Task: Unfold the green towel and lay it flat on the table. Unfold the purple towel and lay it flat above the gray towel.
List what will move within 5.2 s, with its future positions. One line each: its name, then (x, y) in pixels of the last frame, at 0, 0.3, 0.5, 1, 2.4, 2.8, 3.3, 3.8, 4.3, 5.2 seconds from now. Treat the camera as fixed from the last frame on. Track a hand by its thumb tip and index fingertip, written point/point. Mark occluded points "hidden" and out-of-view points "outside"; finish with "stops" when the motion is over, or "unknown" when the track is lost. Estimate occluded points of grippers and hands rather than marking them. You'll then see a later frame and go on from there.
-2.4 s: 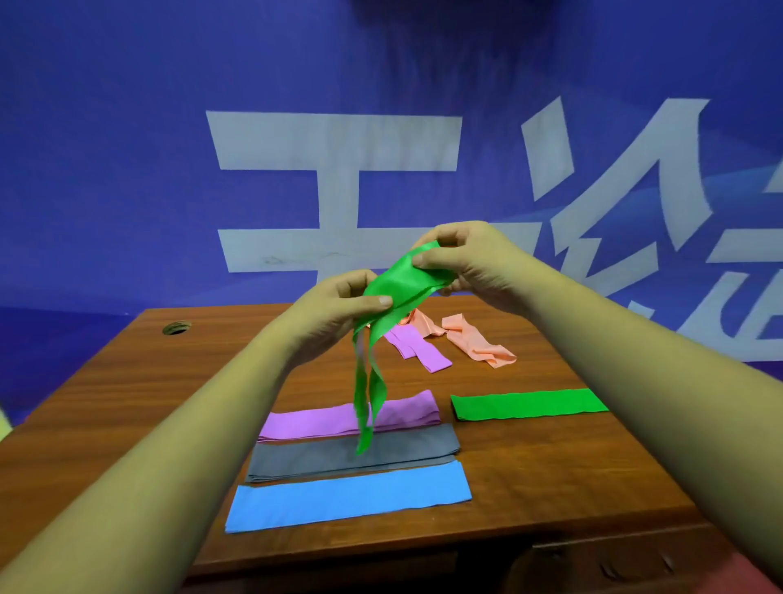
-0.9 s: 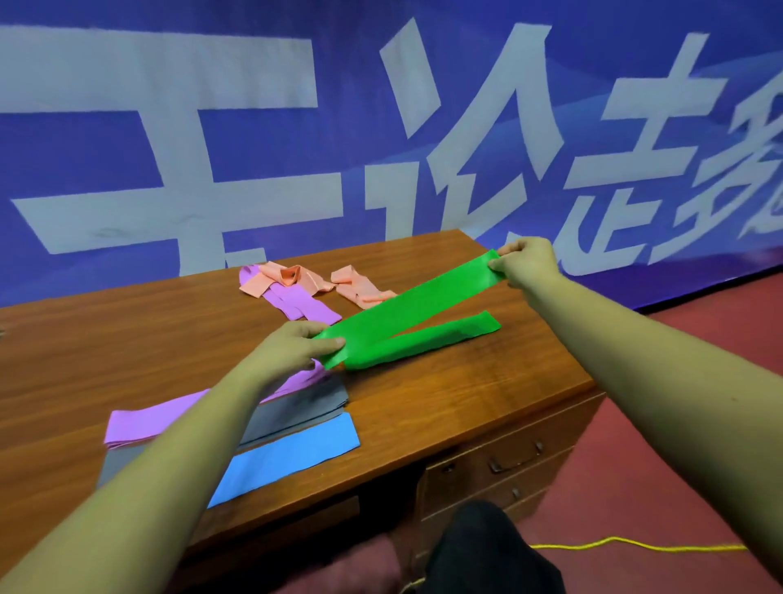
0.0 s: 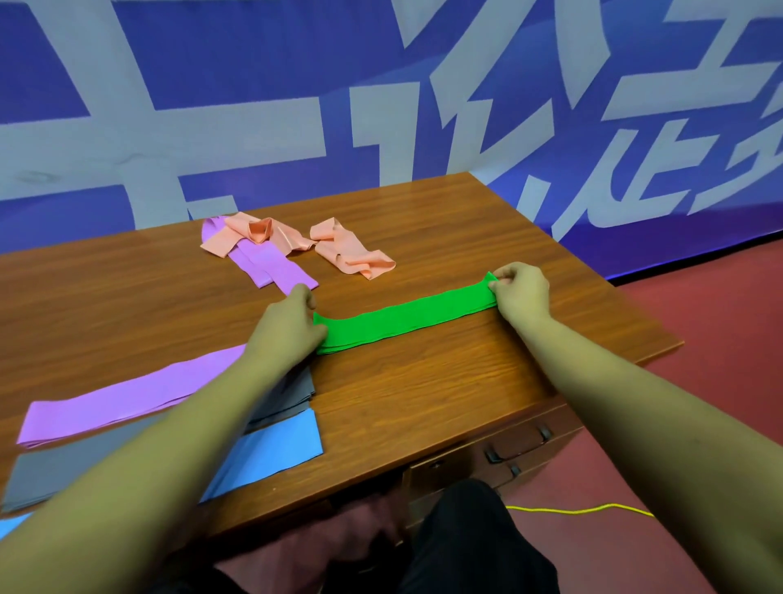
purple band: (272, 263) (272, 263) (272, 263) (272, 263) (230, 177) (175, 243) (162, 202) (158, 337) (170, 385) (185, 379)
left hand: (318, 329)/(312, 309) (332, 331)/(326, 317) (326, 311)/(320, 310) (297, 293)/(294, 286) (145, 78)/(158, 71) (124, 98)/(146, 95) (133, 338)/(152, 343) outside (29, 423)/(30, 433) (49, 420)/(46, 423)
right hand: (495, 281)/(494, 278) (497, 285)/(492, 280) (480, 275)/(482, 268) (330, 286)/(322, 270) (200, 7)/(200, 1) (99, 38)/(142, 71) outside/(198, 5) (274, 275)/(272, 277) (263, 337)/(267, 347) (288, 337)/(288, 330)

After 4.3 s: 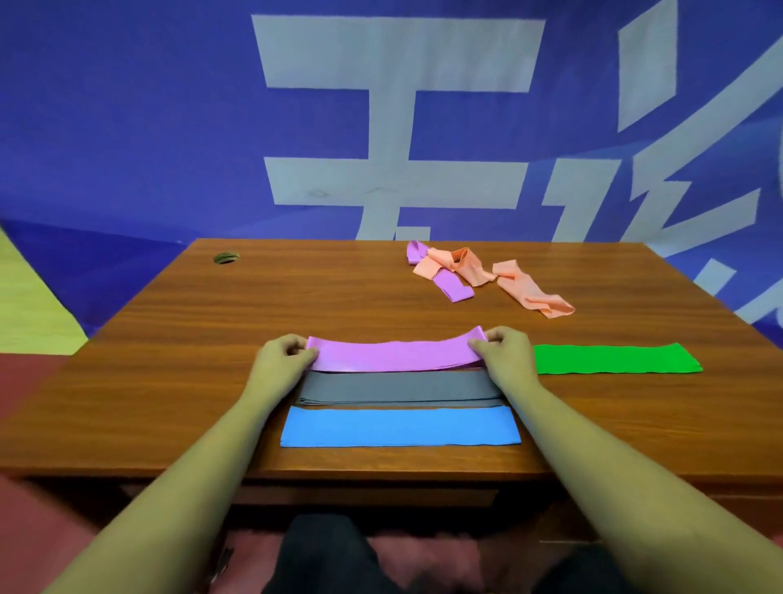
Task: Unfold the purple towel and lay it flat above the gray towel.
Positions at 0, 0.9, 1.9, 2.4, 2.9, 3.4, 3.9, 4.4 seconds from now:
purple band: (443, 278) (443, 278) (446, 273) (454, 251) (472, 225) (455, 216) (429, 239) (417, 255)
left hand: (313, 352)/(314, 358) (320, 354)/(319, 356) (456, 299)/(456, 290) (449, 254)/(453, 246) (462, 160)/(471, 156) (472, 152)/(474, 150) (446, 228)/(450, 220) (392, 282)/(388, 299)
right hand: (472, 339)/(475, 348) (488, 345)/(485, 340) (466, 299)/(464, 290) (462, 243)/(462, 247) (479, 156)/(481, 133) (504, 82)/(498, 109) (470, 121)/(472, 122) (506, 151)/(503, 159)

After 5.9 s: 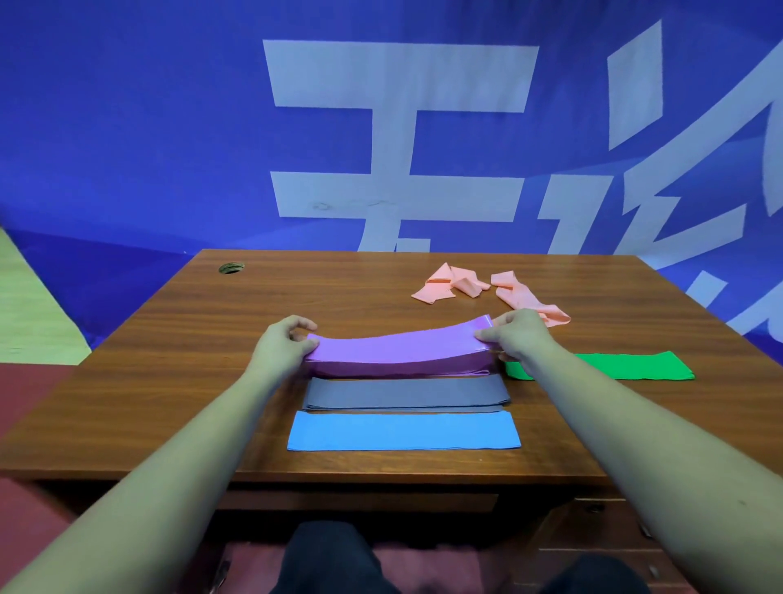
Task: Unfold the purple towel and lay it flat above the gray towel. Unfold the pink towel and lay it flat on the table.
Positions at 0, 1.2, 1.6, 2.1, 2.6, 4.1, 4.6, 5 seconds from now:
pink band: (438, 283) (438, 283) (438, 283) (441, 276) (449, 233) (653, 426) (635, 419) (624, 420)
left hand: (315, 341)/(316, 334) (349, 326)/(351, 327) (408, 294)/(408, 288) (426, 287)/(428, 287) (450, 204)/(455, 200) (582, 430)/(586, 417) (551, 400)/(569, 399) (565, 409)/(570, 408)
right hand: (474, 337)/(490, 335) (480, 321)/(486, 322) (474, 308)/(472, 298) (436, 298)/(436, 286) (464, 178)/(464, 180) (779, 399)/(780, 401) (739, 406)/(740, 407) (646, 416)/(639, 408)

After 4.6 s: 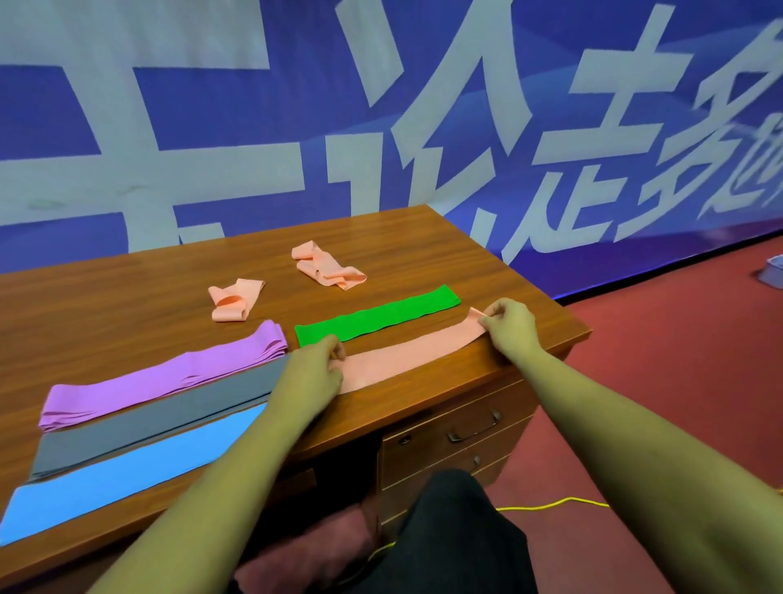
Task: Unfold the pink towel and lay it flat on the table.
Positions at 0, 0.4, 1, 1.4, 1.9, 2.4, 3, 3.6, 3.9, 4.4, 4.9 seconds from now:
pink band: (325, 267) (325, 267) (320, 265) (318, 264) (328, 223) (369, 251) (358, 264) (320, 283) (333, 267) (319, 297) (281, 284)
left hand: (334, 364)/(348, 358) (350, 367)/(357, 363) (291, 312)/(287, 305) (295, 298)/(290, 294) (295, 230)/(304, 228) (233, 231)/(241, 231) (283, 265)/(291, 235) (270, 187)/(265, 199) (239, 199)/(231, 209) (284, 200)/(296, 210) (258, 189)/(266, 201)
right hand: (484, 317)/(484, 318) (416, 350)/(415, 344) (343, 272)/(347, 261) (327, 246)/(323, 250) (318, 154)/(316, 166) (364, 198)/(363, 205) (326, 180)/(318, 186) (316, 290)/(324, 286) (342, 252)/(333, 249) (292, 205)/(297, 199) (304, 221)/(281, 205)

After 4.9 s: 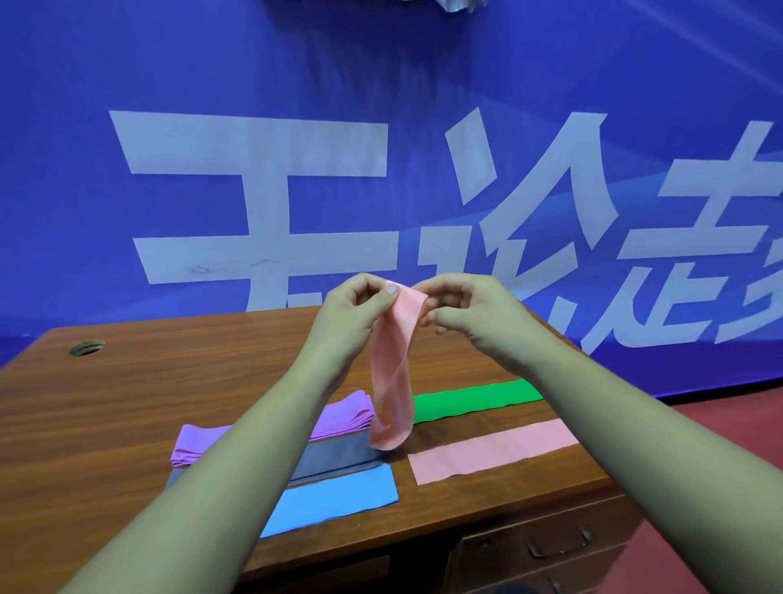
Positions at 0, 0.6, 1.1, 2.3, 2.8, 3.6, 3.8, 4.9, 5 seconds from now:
pink band: (393, 364) (420, 339) (435, 355) (392, 361) (431, 344) (447, 349) (449, 350) (452, 362) (449, 368)
left hand: (395, 286)/(399, 296) (424, 325)/(414, 312) (423, 326)/(426, 318) (400, 319)/(397, 323) (409, 389)/(415, 383) (401, 360)/(395, 371) (395, 358)/(396, 370) (387, 404)/(391, 413) (388, 406)/(385, 411)
right hand: (428, 315)/(410, 299) (440, 261)/(437, 266) (433, 282)/(431, 287) (439, 287)/(436, 293) (476, 273)/(472, 276) (530, 311)/(529, 312) (529, 310)/(528, 311) (519, 320)/(517, 314) (521, 325)/(518, 319)

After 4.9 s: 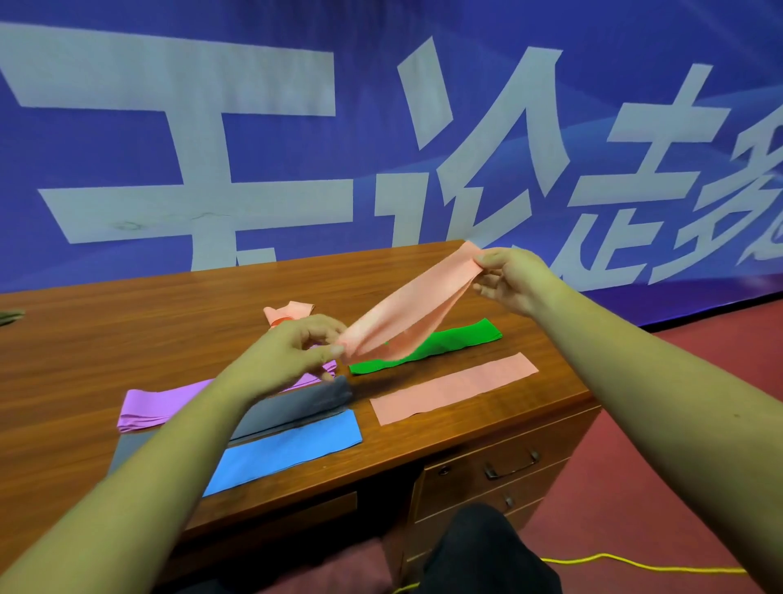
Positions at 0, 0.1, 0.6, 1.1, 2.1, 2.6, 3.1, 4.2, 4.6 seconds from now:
pink band: (410, 306) (407, 312) (411, 305) (431, 326) (453, 381) (450, 382) (441, 390) stops
pink band: (288, 315) (288, 315) (288, 315) (288, 315) (288, 315) (288, 315) (288, 315) (260, 262) (278, 233)
left hand: (345, 350)/(350, 358) (346, 352)/(344, 358) (347, 349)/(347, 354) (358, 346)/(356, 356) (378, 390)/(376, 387) (390, 387)/(394, 389) (276, 334)/(278, 329) (250, 251)/(234, 237) (264, 230)/(262, 218)
right hand: (474, 262)/(473, 256) (476, 267)/(474, 261) (486, 261)/(488, 253) (512, 291)/(512, 285) (526, 350)/(526, 348) (519, 350)/(523, 352) (360, 321)/(362, 311) (281, 235)/(280, 234) (299, 192)/(300, 195)

